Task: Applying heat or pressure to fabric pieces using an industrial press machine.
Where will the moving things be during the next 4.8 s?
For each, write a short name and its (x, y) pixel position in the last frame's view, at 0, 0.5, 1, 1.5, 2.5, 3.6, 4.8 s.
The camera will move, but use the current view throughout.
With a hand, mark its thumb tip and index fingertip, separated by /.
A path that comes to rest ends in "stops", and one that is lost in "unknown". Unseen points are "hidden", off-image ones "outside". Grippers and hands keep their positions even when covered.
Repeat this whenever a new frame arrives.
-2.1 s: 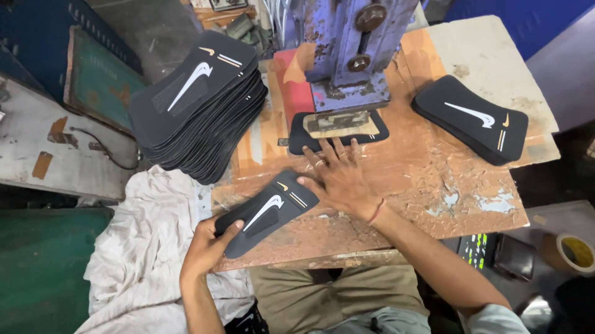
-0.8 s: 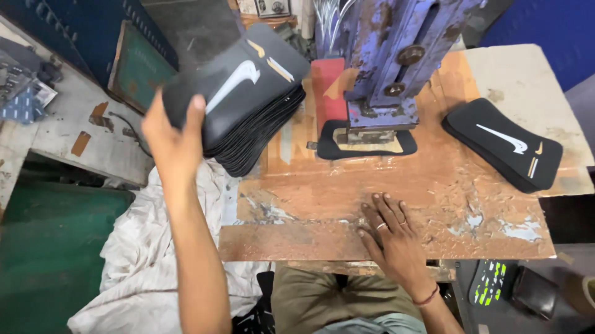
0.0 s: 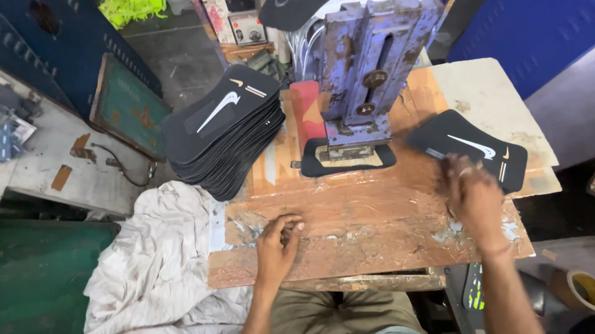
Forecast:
black fabric piece with white logo: (348, 159) (348, 159) (341, 168) (266, 235) (278, 239) (273, 239) (214, 110)
black fabric piece with white logo: (446, 156) (369, 204) (371, 206) (341, 156) stops
black fabric piece with white logo: (474, 146) (474, 146) (474, 146) (474, 146) (474, 146) (474, 146) (422, 168)
left hand: (299, 224)/(296, 217) (291, 204)/(279, 184) (300, 176)/(295, 167) (244, 242)/(244, 237) (279, 202)/(271, 172) (257, 251)/(247, 238) (291, 231)/(287, 220)
right hand: (448, 175)/(457, 158) (355, 229)/(361, 210) (339, 258)/(346, 221) (311, 205)/(316, 168) (323, 232)/(325, 196) (352, 250)/(353, 219) (417, 198)/(414, 179)

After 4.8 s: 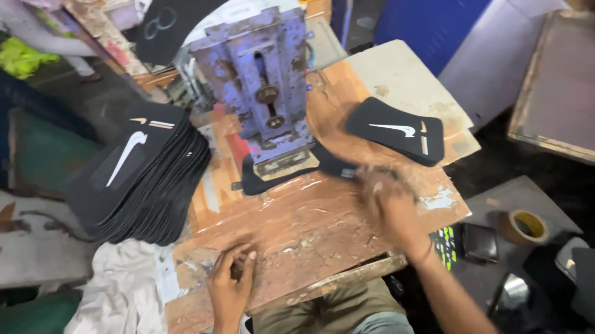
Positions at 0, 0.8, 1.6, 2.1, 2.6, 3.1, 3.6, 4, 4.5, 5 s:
black fabric piece with white logo: (284, 168) (284, 168) (225, 266) (237, 258) (235, 257) (134, 155) (129, 157) stops
black fabric piece with white logo: (353, 170) (324, 214) (306, 195) (285, 169) (279, 172) (279, 172) (279, 172) (279, 172) (279, 172) (292, 162)
black fabric piece with white logo: (396, 129) (396, 129) (396, 129) (396, 129) (396, 129) (396, 129) (372, 156) (353, 176) (332, 200) (337, 200)
left hand: (252, 257)/(246, 247) (247, 243)/(232, 225) (194, 293)/(194, 285) (213, 273)/(215, 266) (212, 273)/(213, 270) (99, 179)/(81, 161) (243, 232)/(240, 226) (250, 233)/(245, 228) (252, 233)/(247, 226) (263, 175)/(247, 165)
right hand: (363, 195)/(357, 178) (312, 241)/(315, 223) (294, 259)/(288, 217) (266, 221)/(264, 188) (308, 256)/(301, 226) (308, 253)/(302, 222) (331, 256)/(325, 234) unknown

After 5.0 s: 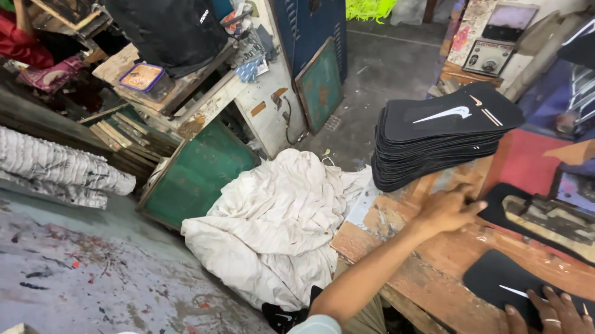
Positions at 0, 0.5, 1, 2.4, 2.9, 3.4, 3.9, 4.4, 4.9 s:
black fabric piece with white logo: (544, 223) (417, 226) (413, 250) (446, 115) stops
black fabric piece with white logo: (530, 295) (549, 281) (549, 230) (541, 223) (541, 223) (541, 223) (541, 223) (515, 240) (397, 254)
black fabric piece with white logo: hidden outside outside outside outside (554, 285) (546, 289) (543, 298) (534, 229)
left hand: (484, 205)/(472, 184) (368, 218)/(372, 206) (380, 242)/(378, 239) (406, 113)/(394, 80) (432, 243)/(434, 232) (434, 241)/(435, 231) (444, 219)/(438, 193) (453, 217)/(457, 204) (376, 240)/(376, 236)
right hand: (511, 315)/(528, 296) (462, 317)/(496, 280) (457, 247)/(486, 220) (478, 313)/(496, 288) outside (497, 299)/(522, 282) (498, 303)/(518, 286) (447, 320)/(480, 291) (453, 249)/(483, 220)

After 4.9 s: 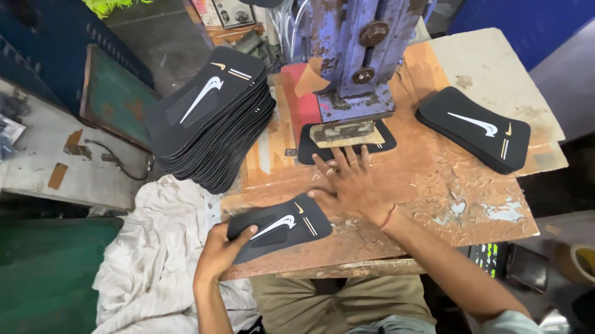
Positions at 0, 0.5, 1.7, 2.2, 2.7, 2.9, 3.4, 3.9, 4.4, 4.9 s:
black fabric piece with white logo: (276, 227) (276, 225) (204, 98) stops
black fabric piece with white logo: (346, 141) (341, 140) (341, 140) (341, 140) (341, 140) (341, 140) (341, 140) (295, 191) (281, 227) (280, 227)
black fabric piece with white logo: (474, 124) (474, 124) (474, 124) (474, 124) (459, 111) (439, 141) (384, 187) (384, 194) (347, 140) (347, 142)
right hand: (311, 193)/(315, 155) (338, 232)/(338, 196) (345, 230)/(345, 200) (345, 230)/(347, 202) (443, 131)/(472, 97) (440, 160)/(437, 146) (359, 213)/(368, 195) (345, 251)/(352, 207) (307, 191)/(313, 154) (351, 241)/(352, 211)

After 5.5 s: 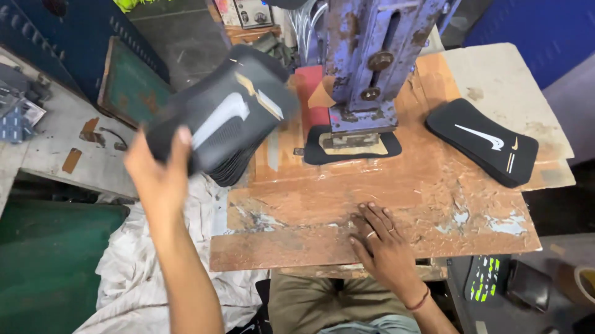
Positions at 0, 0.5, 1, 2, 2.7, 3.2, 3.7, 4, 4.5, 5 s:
black fabric piece with white logo: (221, 119) (213, 92) (213, 92) (213, 92) (213, 92) (213, 92) (213, 92) hidden hidden hidden
black fabric piece with white logo: (352, 146) (352, 146) (352, 146) (358, 137) (277, 228) (277, 222) (255, 189) (211, 86) (212, 95) (212, 95)
black fabric piece with white logo: (482, 137) (482, 137) (394, 195) (374, 199) (350, 149) (351, 144) stops
left hand: (188, 133)/(181, 123) (282, 194)/(279, 183) (300, 205)/(295, 196) (315, 140)/(311, 131) (253, 233)/(253, 232) (256, 231)/(255, 224) (229, 199)/(228, 199) (181, 99)/(156, 71) (282, 218)/(279, 208) (284, 225)/(280, 215)
right hand: (353, 240)/(355, 216) (378, 218)/(382, 197) (394, 217)/(398, 195) (357, 221)/(365, 203) (312, 196)/(321, 160) (340, 229)/(342, 194) (348, 236)/(350, 203) (347, 236)/(350, 205) (348, 236)/(352, 205) (352, 238)/(357, 206)

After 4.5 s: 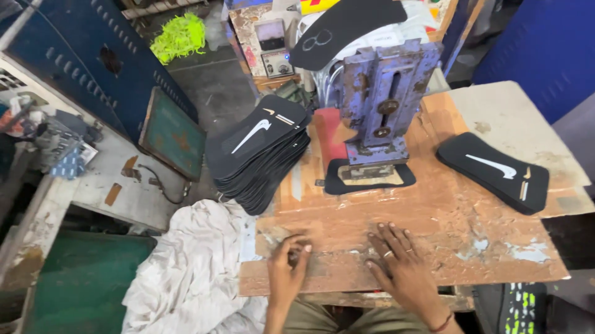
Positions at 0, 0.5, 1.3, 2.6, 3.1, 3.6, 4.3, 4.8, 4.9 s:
black fabric piece with white logo: (369, 176) (369, 176) (369, 176) (300, 265) (304, 262) (301, 259) (243, 177) (242, 132) (242, 132)
black fabric piece with white logo: (493, 166) (493, 166) (411, 230) (372, 177) (366, 177) stops
left hand: (306, 245)/(304, 235) (308, 252)/(304, 243) (305, 257)/(298, 249) (275, 263)/(272, 259) (282, 259)/(282, 254) (279, 260)/(276, 252) (219, 194)/(209, 193) (233, 199)/(226, 196) (279, 226)/(277, 218)
right hand: (370, 264)/(372, 233) (374, 265)/(378, 234) (393, 258)/(397, 234) (342, 227)/(348, 191) (342, 233)/(347, 199) (364, 271)/(367, 238) (371, 272)/(372, 241) (456, 211)/(475, 183) (470, 194)/(499, 165)

